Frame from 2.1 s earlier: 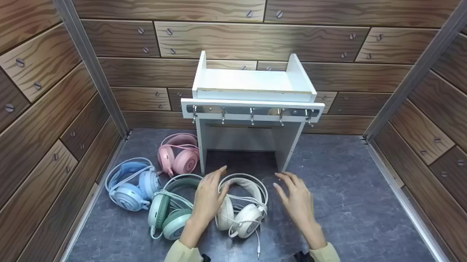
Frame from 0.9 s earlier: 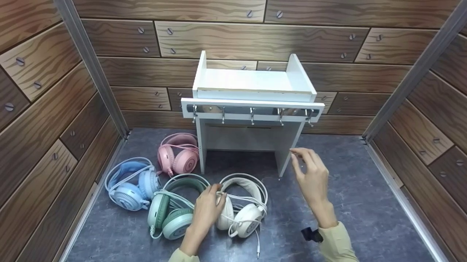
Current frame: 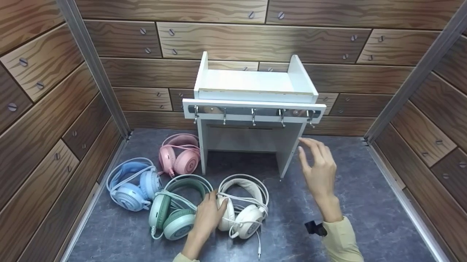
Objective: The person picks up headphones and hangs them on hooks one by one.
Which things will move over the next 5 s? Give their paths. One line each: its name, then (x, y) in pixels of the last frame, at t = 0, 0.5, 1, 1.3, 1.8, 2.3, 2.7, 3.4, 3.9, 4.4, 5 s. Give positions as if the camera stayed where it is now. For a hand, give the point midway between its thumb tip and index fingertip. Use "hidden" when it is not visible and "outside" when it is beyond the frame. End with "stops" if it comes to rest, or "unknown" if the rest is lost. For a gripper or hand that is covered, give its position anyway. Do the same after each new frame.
left hand: (230, 196) (229, 199) (229, 200) (229, 199) (229, 200) (229, 200) (231, 201) (231, 203) stops
right hand: (305, 147) (309, 140) (309, 131) (308, 128) (308, 119) (304, 108) (301, 101) (294, 101) stops

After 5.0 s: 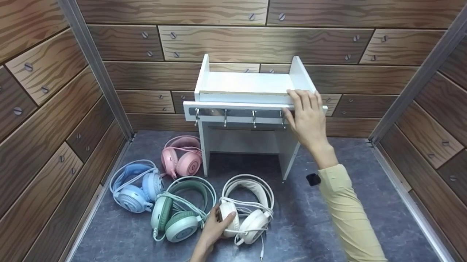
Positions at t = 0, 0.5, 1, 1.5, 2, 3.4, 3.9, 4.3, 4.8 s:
left hand: (233, 208) (234, 210) (235, 213) (238, 218) (237, 218) (231, 217) (230, 217) (229, 217) (226, 217)

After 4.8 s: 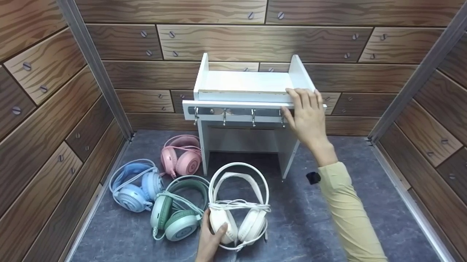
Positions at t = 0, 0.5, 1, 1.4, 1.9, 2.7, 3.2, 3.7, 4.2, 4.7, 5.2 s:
white headphones: (239, 206) (236, 204) (234, 202) (231, 200) (227, 198) (221, 195) (218, 194) (215, 192) (212, 191) (208, 189) (206, 189)
left hand: (226, 216) (223, 215) (221, 214) (220, 213) (216, 211) (211, 210) (209, 209) (206, 208) (203, 207) (200, 206) (199, 206)

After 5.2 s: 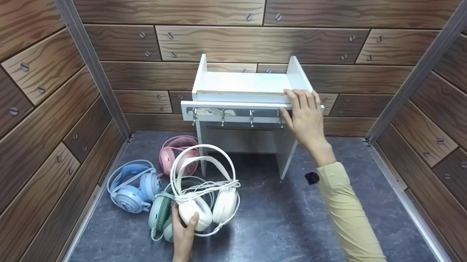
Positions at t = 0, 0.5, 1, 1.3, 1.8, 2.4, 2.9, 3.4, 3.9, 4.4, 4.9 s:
white headphones: (204, 189) (201, 187) (198, 186) (196, 185) (193, 184) (192, 182) (190, 180) (189, 179) (189, 177) (190, 174) (189, 170)
left hand: (197, 206) (193, 204) (190, 204) (189, 204) (187, 203) (185, 201) (184, 200) (182, 198) (182, 196) (183, 195) (181, 191)

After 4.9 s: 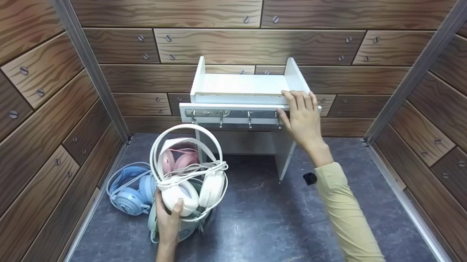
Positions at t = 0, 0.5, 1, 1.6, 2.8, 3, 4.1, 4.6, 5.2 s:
white headphones: (188, 172) (188, 170) (189, 169) (190, 168) (189, 165) (190, 165) (189, 161) stops
left hand: (180, 192) (181, 190) (182, 189) (183, 188) (182, 183) (183, 184) (185, 178) (184, 176) (184, 174)

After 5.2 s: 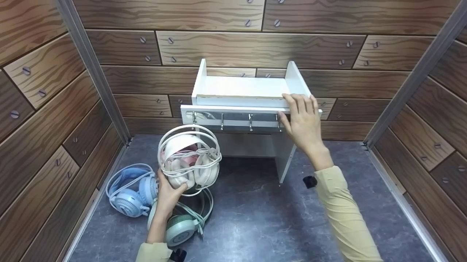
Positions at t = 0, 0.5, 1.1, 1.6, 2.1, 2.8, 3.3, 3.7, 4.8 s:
left hand: (184, 175) (183, 173) (184, 171) (183, 169) (182, 166) (183, 166) (182, 168) (176, 174) (164, 197)

